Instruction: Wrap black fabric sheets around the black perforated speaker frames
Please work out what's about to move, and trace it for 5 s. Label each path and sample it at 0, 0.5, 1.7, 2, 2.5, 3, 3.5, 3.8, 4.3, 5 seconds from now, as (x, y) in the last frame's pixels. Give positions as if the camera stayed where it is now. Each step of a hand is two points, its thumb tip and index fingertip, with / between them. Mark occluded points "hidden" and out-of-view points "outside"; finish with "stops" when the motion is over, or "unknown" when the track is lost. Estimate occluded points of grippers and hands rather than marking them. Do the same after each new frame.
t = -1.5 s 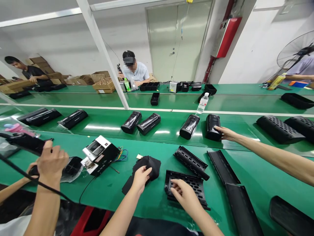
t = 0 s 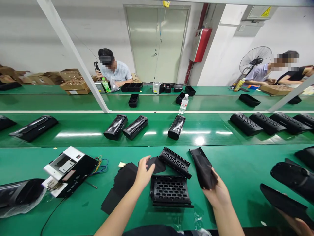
black perforated speaker frame: (170, 189) (170, 189) (171, 189) (170, 187) (171, 188) (169, 188) (169, 172) (168, 172) (214, 159) (219, 162)
black fabric sheet: (204, 168) (177, 180) (171, 189) (170, 188) (171, 189) (169, 189) (169, 173) (168, 173) (214, 159) (219, 162)
black fabric sheet: (156, 165) (151, 166) stops
left hand: (155, 166)/(151, 158) (163, 180)/(162, 176) (155, 190)/(157, 189) (155, 187)/(155, 184) (157, 189)/(155, 184) (149, 183)/(146, 181) (145, 172)/(142, 166) (146, 172)/(143, 165) (142, 175)/(141, 173) (142, 171)/(142, 169)
right hand: (210, 168)/(205, 165) (203, 172)/(192, 168) (190, 188)/(190, 185) (184, 189)/(188, 189) (185, 190)/(188, 190) (187, 184)/(186, 184) (191, 168)/(187, 165) (190, 169)/(185, 163) (220, 171)/(224, 174) (219, 167)/(222, 167)

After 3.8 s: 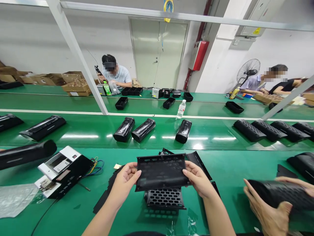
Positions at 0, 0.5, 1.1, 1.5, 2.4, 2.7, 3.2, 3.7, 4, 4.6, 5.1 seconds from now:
black perforated speaker frame: (162, 172) (209, 163) (214, 166) (217, 169) stops
black fabric sheet: (162, 173) (209, 163) (214, 166) (217, 169) stops
black fabric sheet: (147, 168) (147, 168) (146, 170) (149, 171) (159, 170) (191, 168) (175, 172) (164, 176) (163, 179) (166, 196) (164, 196)
left hand: (141, 171)/(138, 166) (138, 177)/(137, 175) (137, 173)/(138, 172) (148, 170)/(146, 168) (147, 161)/(142, 165) (141, 161)/(136, 165) (164, 174)/(163, 169) (154, 174)/(156, 170) (150, 175)/(154, 173) (154, 204)/(157, 199) (149, 199)/(149, 190)
right hand: (183, 170)/(179, 164) (214, 174)/(218, 178) (213, 170)/(217, 171) (148, 177)/(148, 174) (177, 163)/(176, 166) (201, 163)/(198, 163) (179, 170)/(175, 168) (183, 174)/(177, 169) (181, 180)/(181, 177) (183, 193)/(181, 189) (180, 196)/(182, 197)

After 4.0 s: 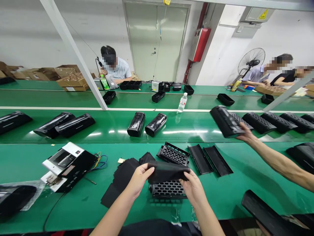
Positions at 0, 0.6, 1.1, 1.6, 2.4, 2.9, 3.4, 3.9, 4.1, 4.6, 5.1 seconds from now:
black perforated speaker frame: (168, 189) (169, 185) (168, 186) (166, 183) (188, 182) (223, 198) (220, 195) stops
black fabric sheet: (168, 172) (170, 186) (168, 187) (166, 183) (188, 182) (223, 198) (220, 195) stops
black fabric sheet: (147, 159) (147, 159) (147, 159) (147, 159) (147, 159) (147, 159) (149, 162) (148, 162) (152, 165) (137, 168) (114, 153)
left hand: (155, 168)/(158, 166) (159, 195)/(162, 190) (153, 190)/(153, 182) (149, 177)/(147, 175) (151, 176)/(151, 179) (159, 193)/(157, 192) (148, 173)/(148, 170) (149, 170)/(149, 172) (154, 170)/(150, 175) (129, 158)/(126, 161) (107, 152)/(110, 146)
right hand: (185, 172)/(185, 169) (186, 184)/(183, 180) (183, 186)/(185, 187) (184, 177)/(185, 177) (205, 191)/(204, 187) (225, 217)/(231, 224) (219, 207)/(223, 204) (155, 177)/(154, 174) (151, 174)/(153, 177) (167, 167)/(168, 171) (170, 167)/(169, 169)

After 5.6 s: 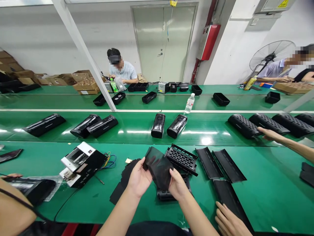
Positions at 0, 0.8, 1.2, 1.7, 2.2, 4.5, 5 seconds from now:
black perforated speaker frame: (172, 189) (172, 189) (172, 189) (173, 185) (170, 184) (236, 206) (235, 206)
black fabric sheet: (158, 168) (169, 174) (172, 185) (173, 186) (170, 186) (237, 206) (235, 206)
black fabric sheet: hidden hidden (163, 169) (163, 169) (163, 169) (164, 169) (159, 185)
left hand: (147, 159)/(152, 156) (152, 175)/(156, 164) (155, 187)/(162, 189) (158, 185)/(158, 176) (156, 174)/(155, 175) (159, 172)/(158, 168) (150, 176)/(152, 176)
right hand: (170, 170)/(165, 168) (186, 171)/(183, 170) (190, 190)/(184, 185) (187, 184)/(188, 177) (185, 181)/(188, 181) (233, 217)/(242, 217) (169, 180)/(162, 177)

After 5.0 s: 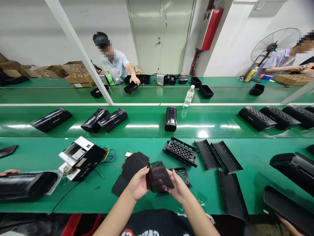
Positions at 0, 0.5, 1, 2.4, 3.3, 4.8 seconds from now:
black perforated speaker frame: (180, 178) (180, 178) (180, 178) (173, 180) (157, 184) hidden
black fabric sheet: (159, 177) (161, 179) (172, 183) (173, 181) (175, 175) hidden
left hand: (150, 169)/(153, 168) (149, 165)/(158, 165) (159, 186)/(164, 186) (160, 174)/(160, 171) (153, 175)/(153, 179) (152, 174)/(152, 171)
right hand: (170, 172)/(163, 169) (174, 176)/(173, 172) (188, 184)/(182, 182) (187, 177)/(189, 174) (180, 173)/(181, 175) unknown

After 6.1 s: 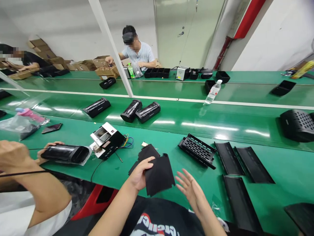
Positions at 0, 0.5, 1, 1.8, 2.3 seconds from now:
black fabric sheet: (159, 174) (187, 194) (192, 210) (198, 212) (193, 215)
left hand: (153, 165)/(154, 161) (156, 168)/(168, 163) (151, 171)/(171, 168) (161, 202)/(170, 167) (152, 201)/(161, 166)
right hand: (193, 183)/(184, 175) (217, 184)/(207, 177) (236, 202)/(222, 191) (246, 211)/(234, 199) unknown

